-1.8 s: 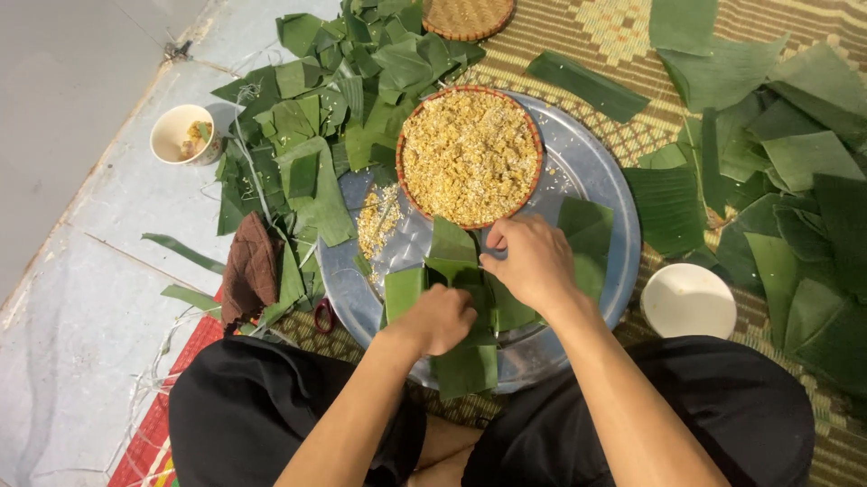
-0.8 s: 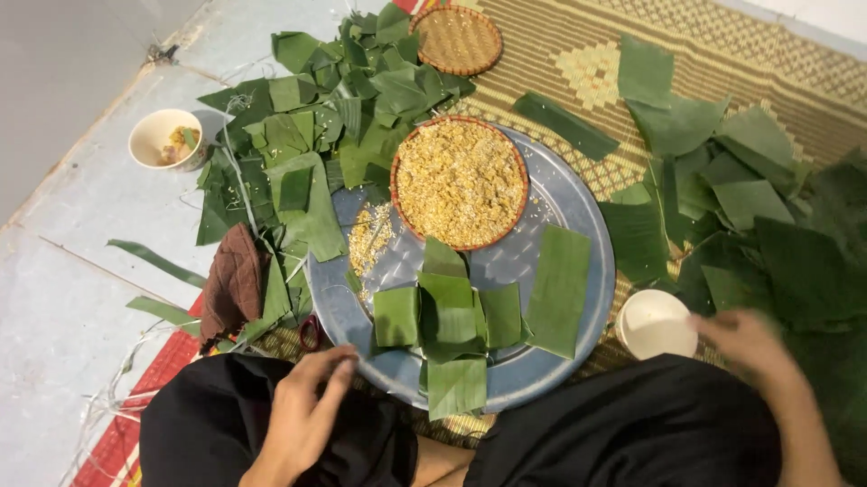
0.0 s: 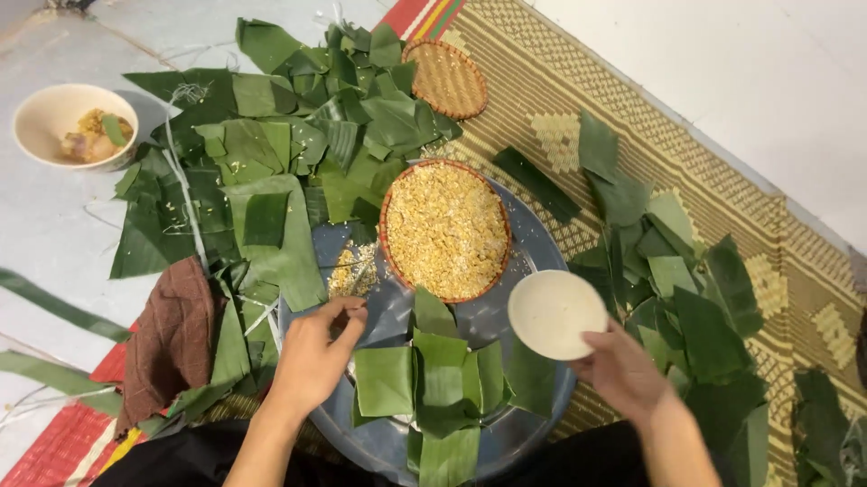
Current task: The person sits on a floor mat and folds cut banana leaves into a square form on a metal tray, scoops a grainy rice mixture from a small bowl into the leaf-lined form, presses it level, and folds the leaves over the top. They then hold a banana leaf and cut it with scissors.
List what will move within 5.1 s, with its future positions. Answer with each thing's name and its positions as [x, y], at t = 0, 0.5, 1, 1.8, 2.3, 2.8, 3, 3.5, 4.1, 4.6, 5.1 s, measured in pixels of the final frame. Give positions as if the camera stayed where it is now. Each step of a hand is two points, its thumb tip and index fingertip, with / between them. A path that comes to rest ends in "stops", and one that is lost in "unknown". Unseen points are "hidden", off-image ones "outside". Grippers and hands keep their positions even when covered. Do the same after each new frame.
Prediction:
small white bowl with floral pattern: [557, 315] [511, 265] [495, 235] [523, 331] [488, 393] [502, 411] [484, 405] [458, 400] [539, 438] [466, 397] [433, 374]
left hand: [359, 322]/[359, 310] [366, 319]/[364, 308] [366, 317]/[363, 306] [366, 323]/[362, 317] [368, 347]/[363, 333] [370, 355]/[366, 339] [369, 356]/[367, 340] [378, 352]/[378, 336] [429, 356]/[439, 345] [405, 334]/[409, 320] [404, 332]/[407, 325]
right hand: [588, 342]/[572, 306] [516, 273]/[530, 268] [483, 253]/[518, 241] [534, 365]/[560, 325] [485, 435]/[514, 380] [493, 448]/[527, 395] [477, 440]/[505, 383] [452, 433]/[470, 372] [522, 485]/[583, 432] [450, 447]/[485, 385] [423, 421]/[456, 363]

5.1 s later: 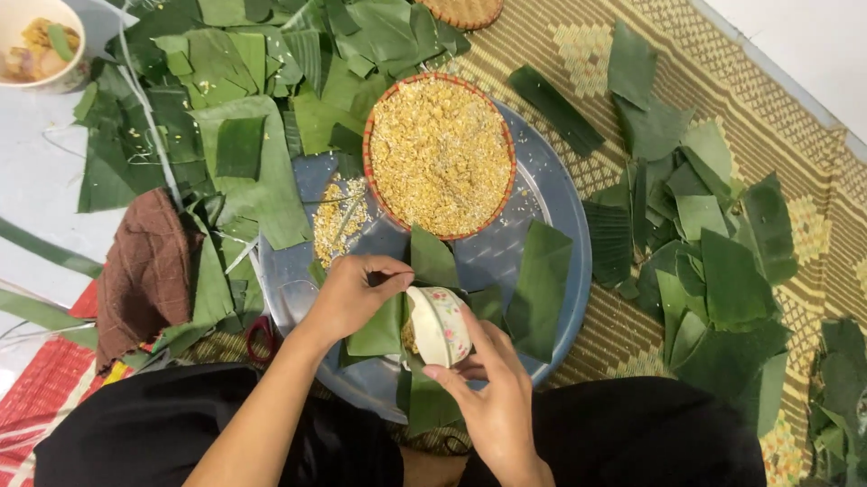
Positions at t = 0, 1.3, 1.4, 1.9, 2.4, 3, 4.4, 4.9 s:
small white bowl with floral pattern: [439, 326] [501, 147] [506, 151] [546, 235] [500, 316] [494, 315] [472, 317] [470, 318]
left hand: [403, 281]/[405, 273] [399, 246]/[365, 189] [399, 245]/[365, 190] [398, 248]/[390, 215] [397, 257]/[391, 221] [399, 265]/[402, 244] [402, 285]/[403, 272] [404, 301]/[403, 280]
right hand: [429, 375]/[463, 313] [522, 160]/[514, 155] [532, 168]/[531, 157] [573, 262]/[571, 237] [511, 353]/[537, 303] [494, 371]/[521, 310] [462, 360]/[494, 307] [459, 361]/[491, 314]

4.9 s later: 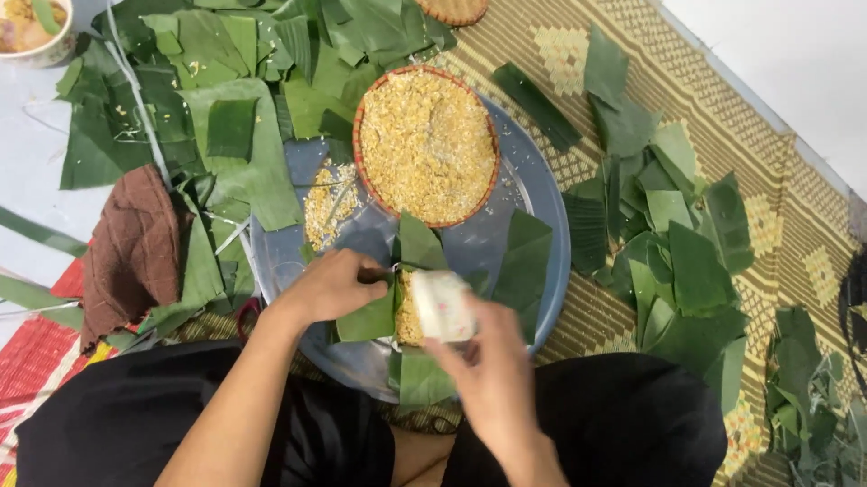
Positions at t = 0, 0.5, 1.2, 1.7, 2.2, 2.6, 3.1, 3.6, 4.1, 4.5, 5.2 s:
small white bowl with floral pattern: [443, 306] [439, 303] [497, 316] [444, 304] [432, 295] [418, 297] [445, 309] [498, 311] [458, 306] [436, 321] [474, 202]
left hand: [378, 292]/[377, 272] [373, 295]/[380, 268] [377, 278]/[387, 264] [354, 288]/[386, 267] [353, 286]/[383, 265] [349, 287]/[387, 268] [354, 284]/[378, 263] [388, 280]/[384, 262] [387, 276]/[390, 262] [381, 273]/[386, 263] [382, 265]/[390, 265]
right hand: [432, 348]/[462, 301] [427, 339]/[462, 295] [473, 357]/[537, 329] [412, 348]/[474, 303] [400, 341]/[465, 298] [392, 345]/[446, 292] [421, 362]/[479, 308] [503, 351]/[532, 325] [475, 357]/[482, 289] [477, 362]/[436, 301] [477, 195]/[500, 210]

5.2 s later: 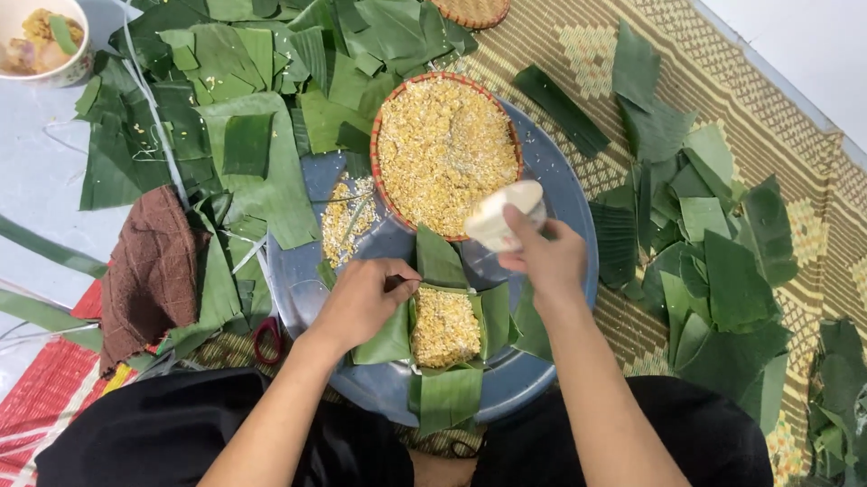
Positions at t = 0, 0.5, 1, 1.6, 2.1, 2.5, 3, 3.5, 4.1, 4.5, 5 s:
small white bowl with floral pattern: [507, 216] [496, 186] [543, 283] [511, 334] [541, 267] [503, 179] [471, 332] [476, 340] [463, 350] [469, 342] [455, 344]
right hand: [510, 210]/[534, 224] [505, 203]/[512, 205] [566, 318]/[581, 279] [519, 387]/[547, 322] [554, 296]/[581, 277] [497, 216]/[534, 167] [487, 385]/[497, 315] [505, 388]/[484, 322] [495, 399]/[469, 333] [500, 396]/[481, 313] [461, 401]/[477, 332]

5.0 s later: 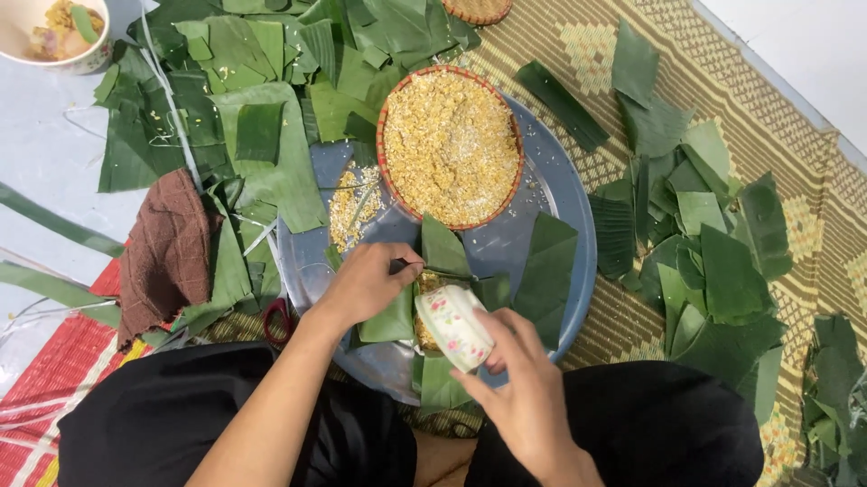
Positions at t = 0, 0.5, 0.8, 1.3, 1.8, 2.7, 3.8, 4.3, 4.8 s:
small white bowl with floral pattern: [455, 326] [457, 314] [459, 323] [490, 307] [454, 305] [484, 331] [531, 338] [514, 339] [509, 341]
left hand: [410, 274]/[415, 269] [410, 273]/[417, 269] [413, 272]/[417, 269] [411, 272]/[416, 267] [410, 271]/[416, 267] [412, 278]/[414, 272] [389, 380]/[399, 274] [395, 354]/[411, 280] [391, 352]/[411, 281]
right hand: [460, 380]/[476, 314] [466, 357]/[486, 294] [467, 347]/[481, 310] [491, 337]/[520, 293] [439, 346]/[485, 314] [509, 372]/[496, 312] [524, 369]/[563, 331] [507, 369]/[541, 329] [499, 371]/[537, 329]

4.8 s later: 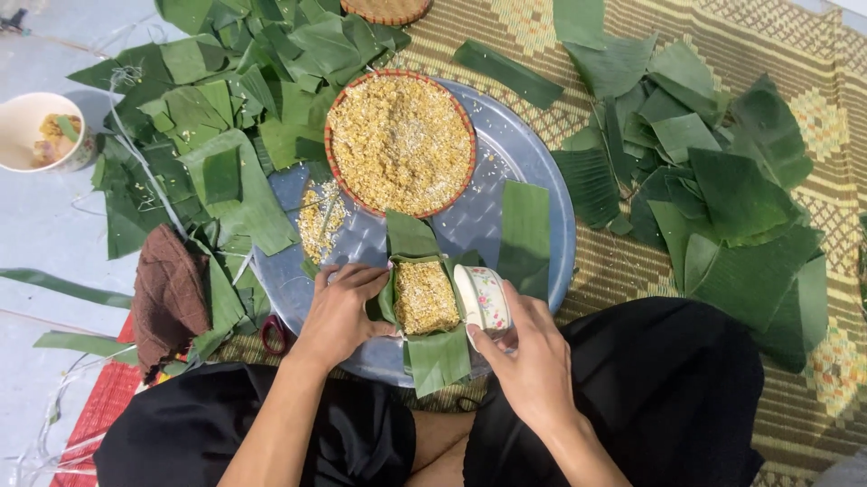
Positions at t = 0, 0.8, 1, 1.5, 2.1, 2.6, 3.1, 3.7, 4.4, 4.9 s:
small white bowl with floral pattern: [481, 303] [489, 285] [458, 289] [425, 290] [429, 296] [425, 292] [424, 286] [414, 298] [414, 275] [475, 268]
left hand: [388, 338]/[388, 271] [390, 344]/[382, 250] [403, 346]/[382, 254] [405, 345]/[381, 252] [406, 344]/[381, 253] [404, 341]/[379, 251] [403, 344]/[377, 248] [401, 342]/[376, 247] [391, 346]/[385, 260] [392, 344]/[379, 257]
right hand: [476, 333]/[509, 286] [496, 322]/[525, 261] [485, 327]/[464, 267] [469, 312]/[423, 264] [462, 326]/[426, 271] [450, 324]/[431, 259] [441, 314]/[450, 256] [401, 306]/[442, 277] [402, 313]/[441, 267] [471, 305]/[513, 266]

